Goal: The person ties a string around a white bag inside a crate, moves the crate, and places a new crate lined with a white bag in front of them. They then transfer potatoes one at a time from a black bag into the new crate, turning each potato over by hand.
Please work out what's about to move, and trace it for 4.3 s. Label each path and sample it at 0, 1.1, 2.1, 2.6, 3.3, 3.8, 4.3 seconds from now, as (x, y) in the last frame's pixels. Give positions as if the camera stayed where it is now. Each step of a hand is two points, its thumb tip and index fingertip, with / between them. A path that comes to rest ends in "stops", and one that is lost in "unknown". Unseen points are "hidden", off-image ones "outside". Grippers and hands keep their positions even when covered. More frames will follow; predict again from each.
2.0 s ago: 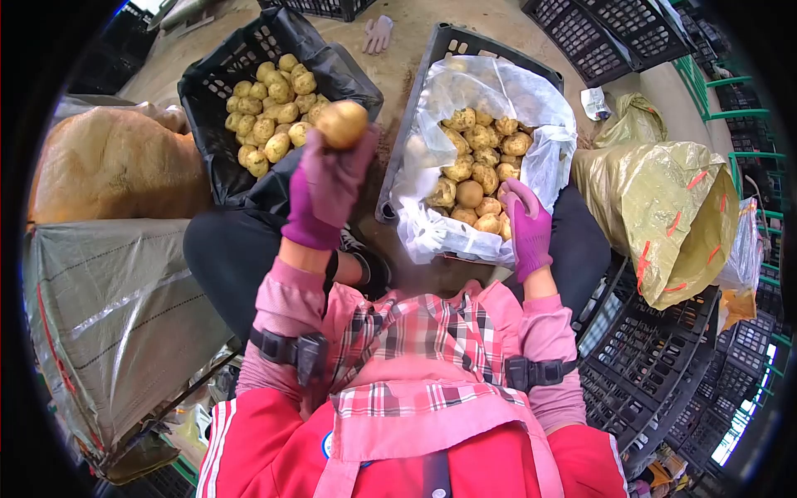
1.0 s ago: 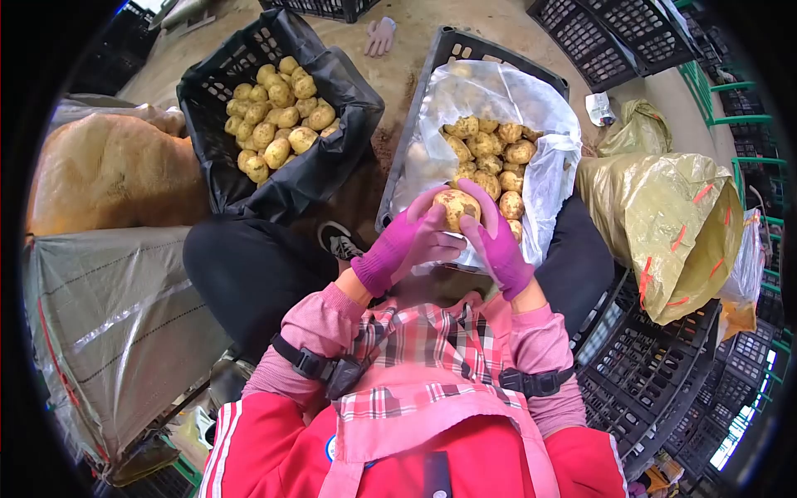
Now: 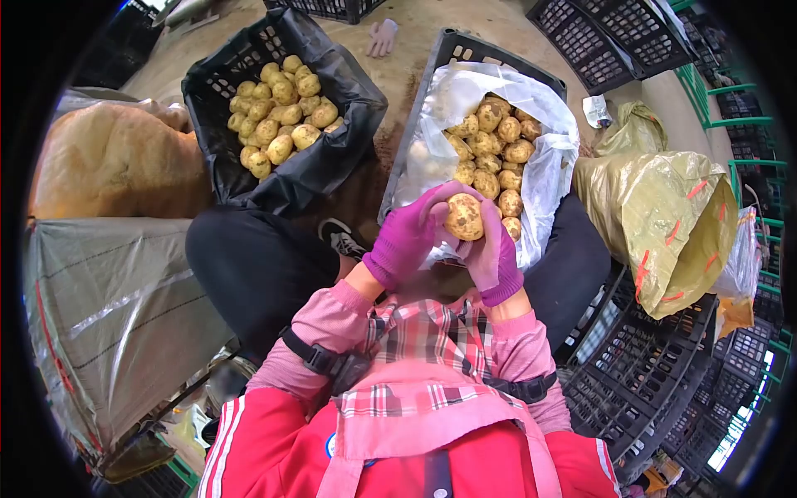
mud-spotted yellow potato: (464, 217) (308, 98) hidden hidden hidden hidden hidden
pale yellow potato: hidden hidden (484, 231) (473, 204) (463, 215) (453, 220) hidden
left hand: (455, 222)/(448, 180) (316, 123)/(342, 110) (444, 214)/(450, 199) (465, 208)/(466, 196) (451, 209)/(465, 222) (452, 209)/(456, 187) (459, 199)/(466, 190)
right hand: (492, 200)/(460, 188) (487, 206)/(493, 190) (477, 241)/(483, 221) (474, 229)/(487, 179) (457, 240)/(485, 190) (482, 218)/(477, 198) (471, 177)/(475, 158)

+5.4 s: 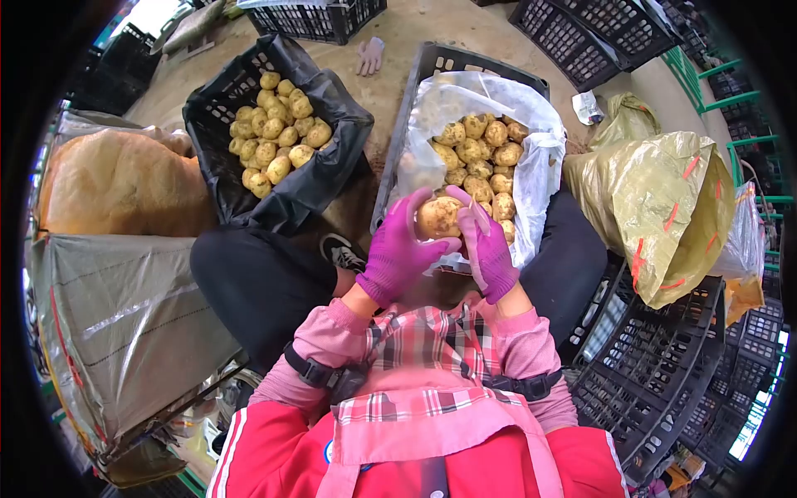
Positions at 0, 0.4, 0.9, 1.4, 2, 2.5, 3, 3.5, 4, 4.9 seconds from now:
mud-spotted yellow potato: (440, 218) (434, 227) (435, 236) (313, 136) hidden hidden hidden hidden hidden hidden
small round potato: hidden hidden hidden hidden (468, 197) (394, 207) (335, 173) (220, 127) stops
large mud-patched yellow potato: hidden hidden hidden hidden hidden hidden (441, 201) (441, 212) (442, 217) (446, 238)
left hand: (447, 241)/(428, 190) (439, 228)/(424, 201) (422, 214)/(432, 211) (317, 156)/(330, 142) (415, 215)/(423, 206) (382, 185)/(414, 189) (319, 163)/(347, 150) (425, 202)/(434, 197) (437, 232)/(440, 190) (417, 214)/(433, 205)
right hand: (457, 214)/(451, 199) (453, 232)/(447, 210) (429, 251)/(446, 208) (504, 207)/(502, 190) (461, 204)/(462, 198) (434, 209)/(441, 192) (430, 218)/(445, 204) (433, 233)/(456, 181) (447, 233)/(471, 182) (451, 246)/(467, 206)

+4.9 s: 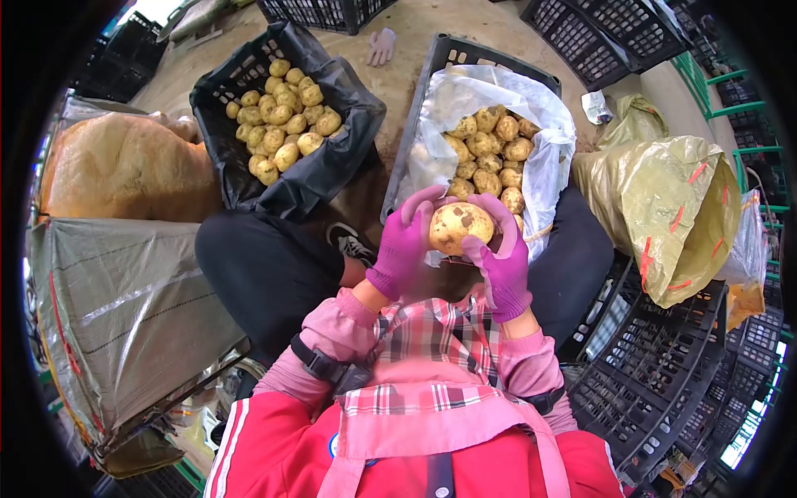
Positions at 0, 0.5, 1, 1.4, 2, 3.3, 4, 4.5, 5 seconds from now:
large mud-patched yellow potato: (461, 228) (466, 231) (458, 234) (467, 242) (475, 241) (265, 123) (235, 111) stops
muddy golden potato: hidden hidden hidden hidden hidden hidden hidden (476, 175) (481, 198)
left hand: (432, 203)/(448, 195) (455, 223)/(464, 206) (451, 219)/(460, 210) (451, 226)/(464, 220) (469, 231)/(468, 216) (277, 120)/(291, 116) (445, 142)/(426, 128) (462, 168)/(456, 157) (465, 189)/(467, 169)
right hand: (467, 236)/(481, 197) (481, 217)/(481, 200) (476, 230)/(480, 203) (452, 266)/(486, 206) (452, 264)/(488, 219) (485, 204)/(480, 192) (461, 135)/(461, 118) (481, 184)/(491, 149) (501, 192)/(497, 174)

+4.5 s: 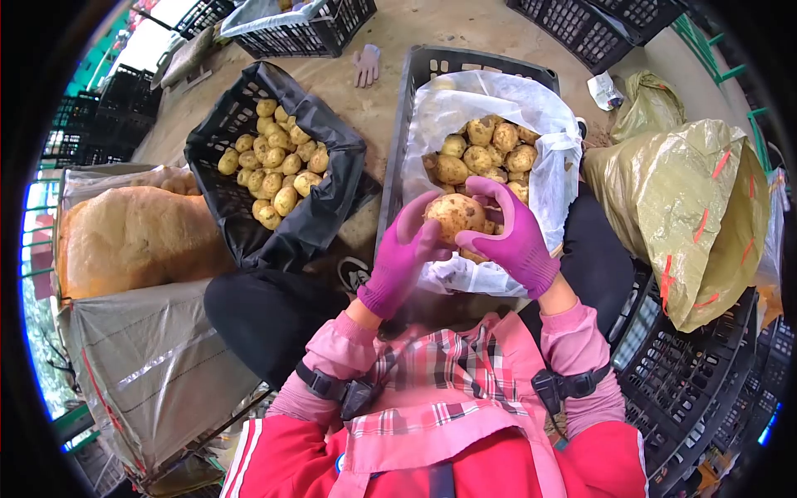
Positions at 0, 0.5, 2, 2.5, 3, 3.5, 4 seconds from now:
muddy golden potato: (455, 219) (457, 251) (472, 272) (469, 265) (473, 266) (478, 267) (473, 280)
left hand: (435, 217)/(435, 197) (435, 246)/(441, 217) (450, 280)/(462, 234) (456, 265)/(464, 235) (459, 272)/(462, 233) (457, 270)/(463, 230) (476, 289)/(477, 251)
right hand: (457, 233)/(470, 185) (476, 245)/(477, 216) (462, 296)/(484, 243) (483, 289)/(484, 237) (490, 284)/(491, 236) (477, 287)/(493, 234) (493, 272)/(492, 246)

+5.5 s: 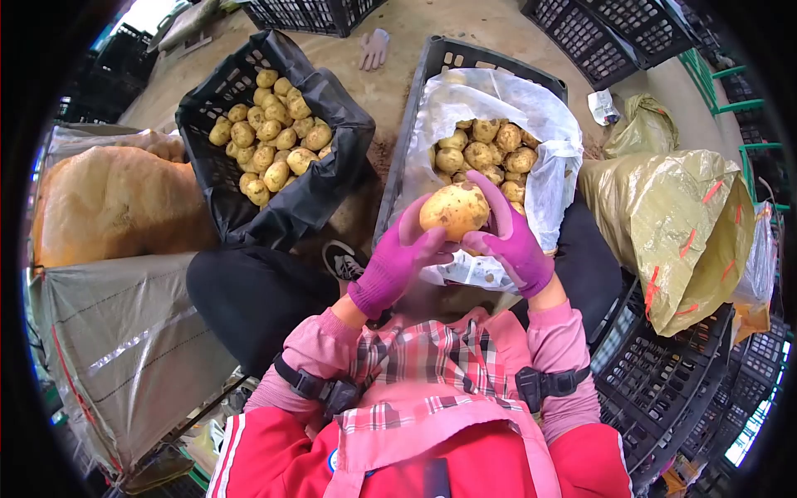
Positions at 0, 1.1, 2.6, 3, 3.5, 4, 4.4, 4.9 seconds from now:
large oval yellow potato: (453, 212) (459, 229) (234, 165) stops
muddy oval potato: hidden hidden hidden (460, 196) (461, 266) (476, 283) (488, 293) (498, 300)
brown-spotted golden potato: hidden hidden hidden (447, 223) (433, 314) (456, 336) (450, 337) (443, 337)
left hand: (440, 226)/(437, 201) (482, 304)/(468, 228) (428, 217)/(427, 202) (410, 198)/(440, 203) (441, 265)/(461, 240) (473, 306)/(470, 258) (486, 324)/(468, 260) (473, 309)/(477, 266)
right hand: (469, 228)/(469, 179) (537, 266)/(515, 229) (448, 173)/(466, 157) (464, 213)/(456, 185) (471, 278)/(473, 231) (510, 272)/(491, 248) (512, 294)/(506, 252) (543, 307)/(516, 257)

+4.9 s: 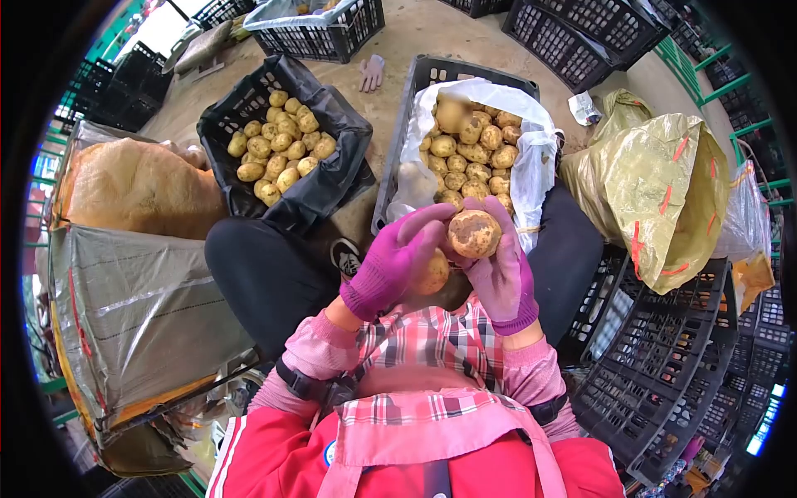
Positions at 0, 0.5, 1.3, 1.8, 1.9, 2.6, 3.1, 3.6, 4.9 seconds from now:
muddy oval potato: (473, 234) (447, 237) (446, 248) (450, 245) (450, 246) (453, 237) (365, 193) hidden hidden
brown-spotted golden potato: (428, 271) hidden hidden hidden hidden (431, 299) (382, 249) (418, 211) (458, 253)
left hand: (450, 238)/(453, 210) (451, 267)/(438, 198) (449, 274)/(438, 213) (459, 279)/(450, 209) (458, 278)/(449, 207) (455, 272)/(437, 206) (363, 198)/(363, 182) (375, 181)/(408, 170) (465, 282)/(460, 220)
right hand: (512, 232)/(486, 199) (448, 252)/(462, 202) (454, 262)/(457, 220) (463, 259)/(463, 216) (463, 258)/(464, 217) (468, 256)/(472, 200) (464, 223)/(453, 203) (413, 222)/(427, 188) (475, 215)/(461, 227)

